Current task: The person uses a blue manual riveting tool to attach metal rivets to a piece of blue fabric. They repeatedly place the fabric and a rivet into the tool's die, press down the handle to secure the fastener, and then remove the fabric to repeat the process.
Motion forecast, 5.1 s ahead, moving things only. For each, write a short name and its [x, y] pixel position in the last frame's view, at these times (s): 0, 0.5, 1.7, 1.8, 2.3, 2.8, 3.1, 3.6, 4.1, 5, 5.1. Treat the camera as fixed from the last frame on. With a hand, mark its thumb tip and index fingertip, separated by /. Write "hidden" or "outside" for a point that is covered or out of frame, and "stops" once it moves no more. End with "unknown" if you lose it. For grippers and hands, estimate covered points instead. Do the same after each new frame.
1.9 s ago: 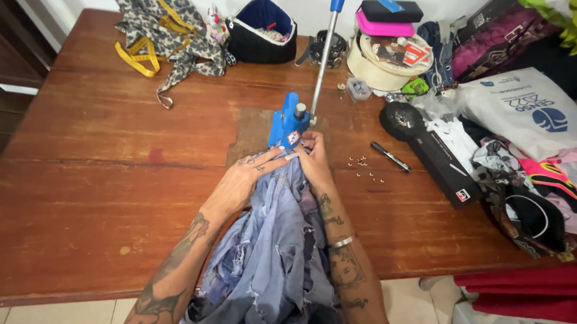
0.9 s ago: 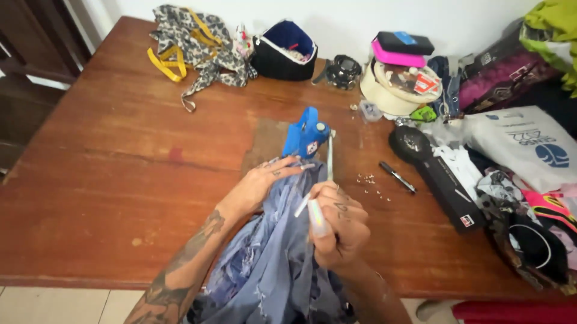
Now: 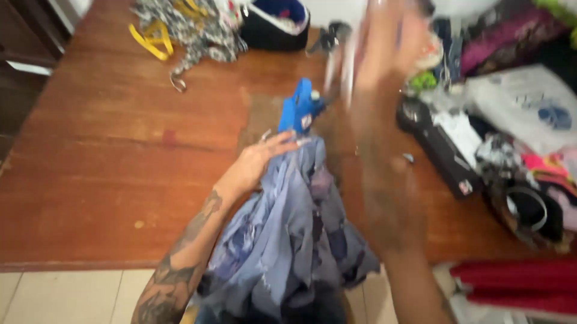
blue patchwork denim fabric: [288, 229] [288, 228] [286, 221] [286, 222] [299, 246] [302, 243] [292, 254] [300, 256] [292, 263] [286, 262] [285, 264]
left hand: [276, 153]/[302, 146] [263, 147]/[284, 131] [273, 122]/[273, 136] [272, 124]/[272, 138] [263, 180]/[267, 190] [281, 190]/[281, 186] [273, 214]/[274, 199] [291, 221]/[286, 224] [279, 234]/[276, 220] [270, 234]/[274, 240] [271, 243]/[276, 240]
right hand: [326, 34]/[326, 52] [367, 54]/[360, 39] [318, 125]/[319, 129] [320, 125]/[319, 128] [378, 183]/[380, 175] [331, 198]/[338, 168] [318, 210]/[322, 202] [310, 197]/[303, 195] [303, 215]/[295, 202] [302, 247]/[300, 237] [300, 246]/[298, 234]

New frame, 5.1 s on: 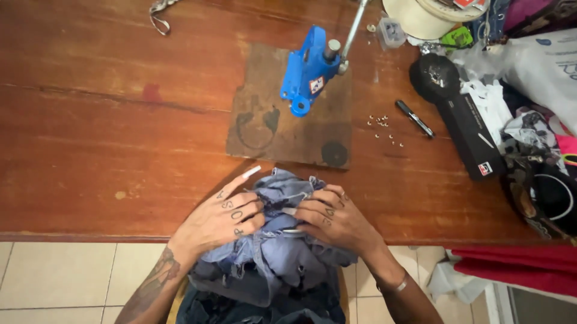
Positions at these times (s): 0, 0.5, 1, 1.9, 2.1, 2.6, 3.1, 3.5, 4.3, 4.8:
small metal rivet stud: hidden [269, 185] hidden hidden [348, 98] [309, 106] [299, 107] [298, 121] [298, 148] [295, 140]
left hand: [263, 223]/[269, 219] [258, 227]/[253, 211] [263, 216]/[253, 197] [262, 218]/[256, 200] [263, 218]/[256, 201] [262, 219]/[253, 203] [262, 219]/[253, 204] [262, 220]/[251, 204] [262, 218]/[253, 202] [263, 218]/[255, 201]
right hand: [296, 225]/[294, 212] [282, 219]/[285, 207] [276, 181]/[273, 170] [362, 102]/[363, 98] [341, 105]/[358, 111] [322, 117]/[322, 109] [304, 111]/[305, 101] [326, 113]/[319, 105] [298, 157]/[309, 140] [303, 150]/[298, 142]

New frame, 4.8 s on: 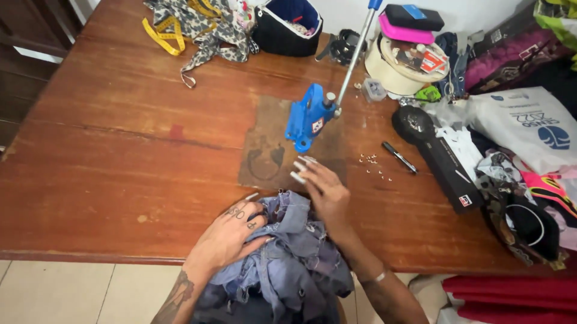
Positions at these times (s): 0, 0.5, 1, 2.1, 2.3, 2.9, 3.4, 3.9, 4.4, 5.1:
small metal rivet stud: [298, 171] [321, 163] [305, 143] stops
small silver rivet cap: hidden hidden hidden hidden hidden [374, 168] [318, 136] [321, 134] hidden hidden
right hand: [306, 180]/[301, 173] [326, 164]/[330, 149] [313, 148]/[320, 140] [409, 180]/[415, 184] [385, 184]/[400, 184] [375, 169]/[374, 165] [323, 144]/[325, 138] [327, 147]/[333, 139] [323, 149]/[323, 143] [300, 141]/[297, 134]

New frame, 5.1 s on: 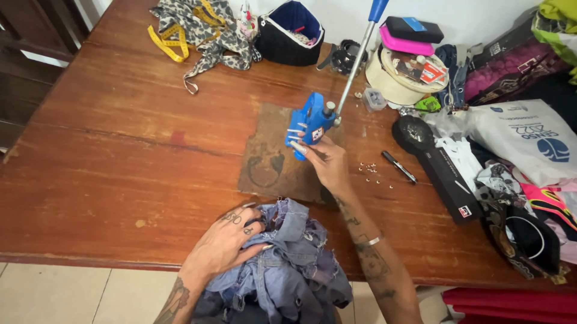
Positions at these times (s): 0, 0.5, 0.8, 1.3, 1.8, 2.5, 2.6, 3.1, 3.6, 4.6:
blue patchwork denim fabric: [284, 263] [274, 270] [277, 276] [289, 267] [278, 265] [277, 252] [278, 250] [282, 235] [286, 231] [280, 233]
left hand: [267, 246]/[261, 231] [266, 240]/[266, 227] [282, 206]/[279, 205] [302, 219]/[298, 218] [271, 170]/[271, 183] [285, 185]/[287, 177] [278, 175]/[279, 178] [281, 136]/[279, 140] [282, 137]/[279, 139] [287, 152]/[306, 142]
right hand: [300, 148]/[297, 141] [309, 213]/[301, 197] [299, 220]/[294, 217] [336, 181]/[330, 187] [309, 229]/[310, 202] [312, 173]/[315, 168] [314, 171]/[318, 169] [316, 138]/[324, 133] [313, 134]/[325, 130] [310, 139]/[322, 138]

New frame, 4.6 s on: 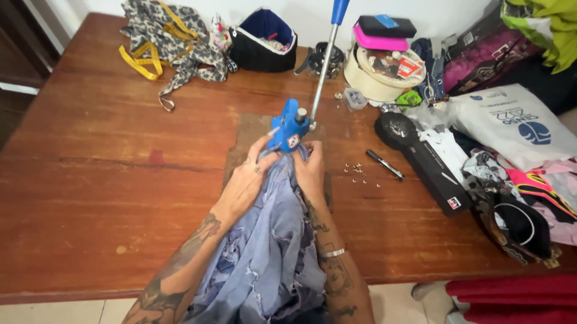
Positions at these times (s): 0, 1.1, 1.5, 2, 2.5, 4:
blue patchwork denim fabric: [269, 248] [277, 252] [260, 254] [258, 259] [277, 255] [269, 240]
rivet press lever with blue grip: [329, 54] [334, 52] [306, 185] [302, 194] [335, 68] [326, 52]
left hand: [266, 164]/[284, 153] [262, 176]/[292, 164] [265, 178]/[290, 169] [268, 173]/[290, 166] [258, 176]/[293, 164] [263, 138]/[258, 129]
right hand: [291, 147]/[304, 145] outside [287, 243]/[297, 245] [276, 260]/[286, 256] outside/[349, 3] [316, 142]/[310, 147]

